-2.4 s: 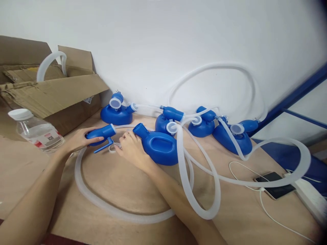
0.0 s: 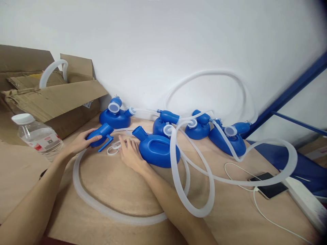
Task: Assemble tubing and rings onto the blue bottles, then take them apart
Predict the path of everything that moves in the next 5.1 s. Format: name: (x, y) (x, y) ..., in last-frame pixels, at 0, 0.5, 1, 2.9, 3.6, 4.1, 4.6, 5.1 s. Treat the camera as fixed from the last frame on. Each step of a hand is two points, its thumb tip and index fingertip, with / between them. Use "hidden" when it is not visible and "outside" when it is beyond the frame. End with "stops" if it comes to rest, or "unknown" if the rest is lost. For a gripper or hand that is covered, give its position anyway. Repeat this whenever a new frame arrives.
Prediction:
blue urinal cup with handle: (100, 135) (103, 135) (99, 133) hidden (232, 134) (229, 132) stops
blue plastic bottle: (158, 150) (158, 150) (158, 150) hidden (222, 147) (222, 151) stops
blue plastic bottle: (161, 127) (161, 127) (161, 127) (161, 127) (161, 127) (161, 127) (167, 136) (166, 136)
white corrugated hose with cap: (201, 213) (201, 213) (201, 213) (201, 213) (201, 213) (253, 210) (209, 213) (169, 216)
left hand: (104, 135)/(102, 130) (108, 136)/(106, 134) (103, 133)/(102, 128) (177, 153)/(176, 140) (170, 141)/(169, 125) (176, 134)/(176, 127) unknown
right hand: (121, 148)/(119, 136) (122, 152)/(116, 142) (115, 150)/(116, 140) unknown

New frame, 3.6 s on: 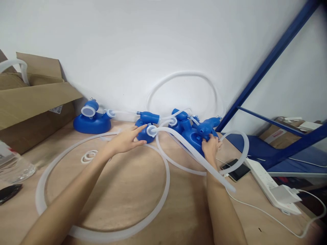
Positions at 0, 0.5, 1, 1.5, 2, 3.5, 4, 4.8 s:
white corrugated hose with cap: (232, 190) (221, 193) (186, 200) (149, 207) (155, 201) (159, 200) (159, 211) (158, 204)
left hand: (146, 141)/(147, 125) (155, 133)/(155, 127) unknown
right hand: (204, 138)/(207, 134) (184, 130)/(200, 118) (151, 132)/(160, 114) (145, 141)/(146, 128) (145, 141)/(148, 131) (150, 134)/(162, 118) (144, 138)/(158, 121) (143, 140)/(147, 128)

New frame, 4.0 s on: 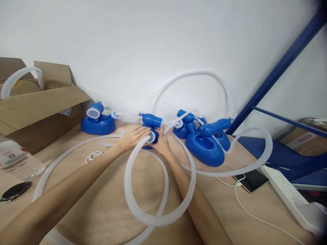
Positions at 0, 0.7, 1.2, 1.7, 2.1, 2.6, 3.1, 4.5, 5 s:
white corrugated hose with cap: (159, 221) (159, 213) (129, 218) (104, 223) (114, 216) stops
white ring: hidden hidden (148, 137) (148, 137) (148, 137) (148, 137) (148, 137) (147, 138) (130, 155)
right hand: (147, 140)/(162, 122) (146, 142)/(150, 129) stops

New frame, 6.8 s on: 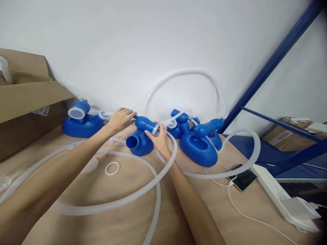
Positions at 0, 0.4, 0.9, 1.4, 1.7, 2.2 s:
left hand: (134, 119)/(137, 116) (134, 118)/(137, 117) (133, 123)/(131, 122) (130, 128)/(128, 128) (131, 126)/(136, 119) (131, 121)/(134, 119)

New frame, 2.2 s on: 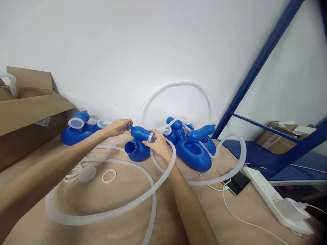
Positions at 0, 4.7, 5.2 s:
white hose with grey connector: (126, 126) (68, 157) (73, 174)
left hand: (128, 129)/(131, 127) (37, 201)/(33, 177) unknown

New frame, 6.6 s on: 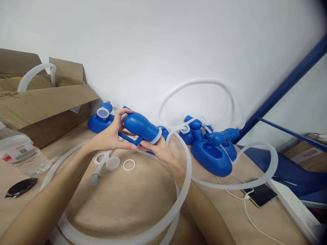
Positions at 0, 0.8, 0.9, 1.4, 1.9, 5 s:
blue urinal cup with handle: (141, 127) (133, 115) (134, 115) (131, 122) (131, 129) (118, 175)
translucent white round lid: (157, 137) (153, 119) (154, 119) (149, 128) (145, 137) (138, 177)
left hand: (139, 146)/(134, 112) (137, 126)/(121, 102) (138, 127)/(122, 104) (134, 131)/(124, 108) (137, 132)/(132, 121) (120, 169)/(121, 161)
right hand: (140, 141)/(144, 131) (135, 131)/(140, 131) (135, 131)/(141, 132) (134, 135)/(148, 117) (133, 143)/(136, 123) (168, 143)/(165, 139)

